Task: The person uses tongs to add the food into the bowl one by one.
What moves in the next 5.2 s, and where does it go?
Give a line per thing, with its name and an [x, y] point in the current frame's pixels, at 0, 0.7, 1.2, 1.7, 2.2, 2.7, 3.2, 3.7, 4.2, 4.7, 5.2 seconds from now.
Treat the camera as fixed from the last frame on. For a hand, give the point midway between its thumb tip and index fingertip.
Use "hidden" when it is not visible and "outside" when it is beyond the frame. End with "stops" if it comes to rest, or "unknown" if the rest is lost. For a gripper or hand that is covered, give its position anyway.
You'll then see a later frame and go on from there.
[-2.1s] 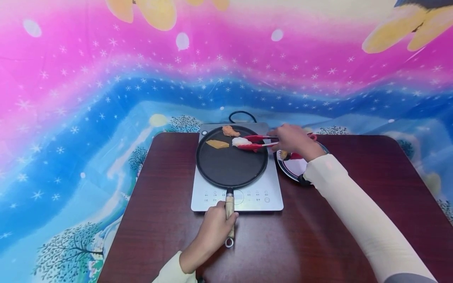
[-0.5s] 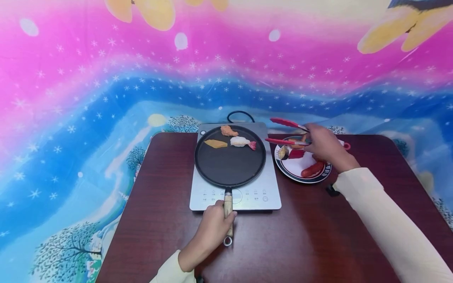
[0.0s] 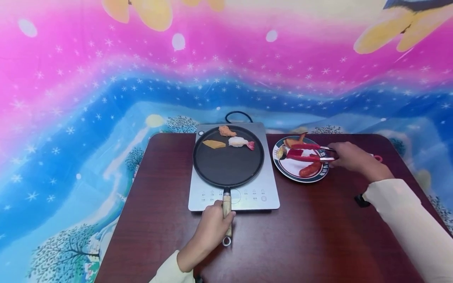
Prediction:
red and steel tongs: [316, 153] [318, 152] [317, 152] [317, 154] [317, 153] [316, 151] [312, 150] [305, 147] [299, 146] [293, 145] [284, 145]
dark red meat slice: [294, 153] [294, 153] [294, 153] [294, 153] [294, 152] [293, 151] [289, 149] [282, 146] [275, 144] [269, 144] [261, 144]
right hand: [330, 157] [332, 154] [329, 154] [328, 155] [329, 155] [329, 154] [323, 153] [316, 151] [310, 148] [305, 148] [296, 149]

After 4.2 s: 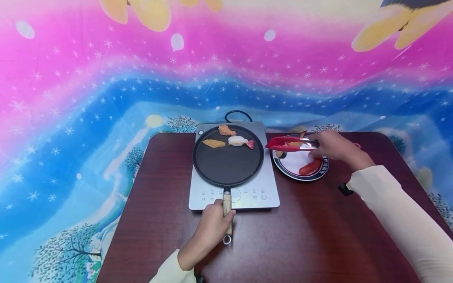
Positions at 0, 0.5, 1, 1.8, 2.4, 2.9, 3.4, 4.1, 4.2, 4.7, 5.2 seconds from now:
red and steel tongs: [299, 145] [293, 143] [284, 144] [273, 145] [264, 147] [255, 148] [245, 147] [235, 151] [234, 151] [228, 151] [224, 150]
dark red meat slice: [274, 143] [269, 143] [260, 143] [251, 144] [242, 147] [233, 149] [224, 149] [215, 151] [214, 151] [209, 151] [206, 151]
right hand: [310, 147] [304, 147] [295, 148] [285, 150] [275, 151] [266, 153] [255, 151] [244, 157] [243, 158] [236, 154] [235, 156]

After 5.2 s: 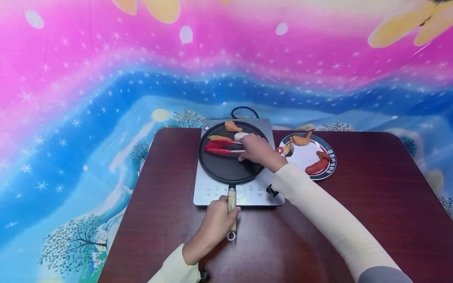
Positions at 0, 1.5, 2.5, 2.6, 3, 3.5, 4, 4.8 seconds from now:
red and steel tongs: [231, 147] [230, 148] [283, 145] [290, 147] [310, 151] [312, 157] [303, 159] [308, 156]
right hand: [241, 153] [241, 152] [295, 152] [300, 153] [321, 160] [322, 169] [310, 176] [317, 169]

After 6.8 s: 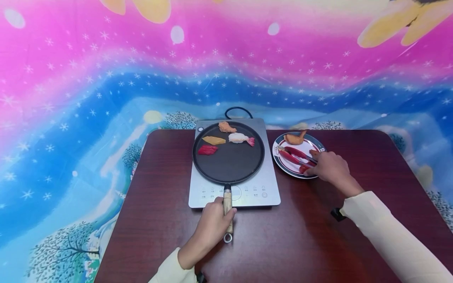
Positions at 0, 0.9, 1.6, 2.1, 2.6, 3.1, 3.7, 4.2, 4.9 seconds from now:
red and steel tongs: [302, 160] [302, 158] [298, 153] [287, 152] [273, 152] [264, 154] [257, 151] [255, 149] [254, 147]
small yellow-silver fish: [282, 149] [282, 147] [279, 143] [266, 142] [252, 143] [243, 150] [237, 150] stops
right hand: [311, 163] [311, 162] [309, 161] [298, 161] [285, 160] [277, 162] [270, 157] [267, 154] [266, 152]

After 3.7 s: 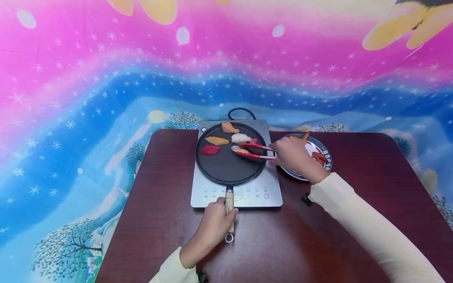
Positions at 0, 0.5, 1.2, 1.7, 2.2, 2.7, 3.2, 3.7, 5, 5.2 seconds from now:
red and steel tongs: [260, 152] [258, 150] [257, 148] [257, 150] [257, 150] [267, 147] [296, 149] [316, 153] [341, 157] [339, 156]
right hand: [272, 158] [270, 155] [269, 154] [269, 155] [269, 154] [278, 152] [307, 154] [327, 159] [351, 172] [350, 171]

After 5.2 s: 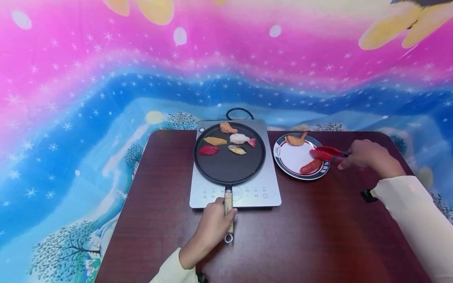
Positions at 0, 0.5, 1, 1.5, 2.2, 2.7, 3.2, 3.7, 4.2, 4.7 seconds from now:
red and steel tongs: [337, 155] [337, 154] [334, 153] [331, 153] [326, 150] [312, 148] [295, 145] [279, 146] [259, 149] [247, 151]
reddish-brown meat strip: [316, 154] [316, 153] [313, 150] [311, 149] [305, 145] [291, 142] [274, 141] [258, 142] [239, 147] [228, 150]
right hand: [348, 169] [347, 167] [344, 166] [339, 167] [334, 162] [323, 156] [305, 155] [290, 154] [269, 156] [257, 158]

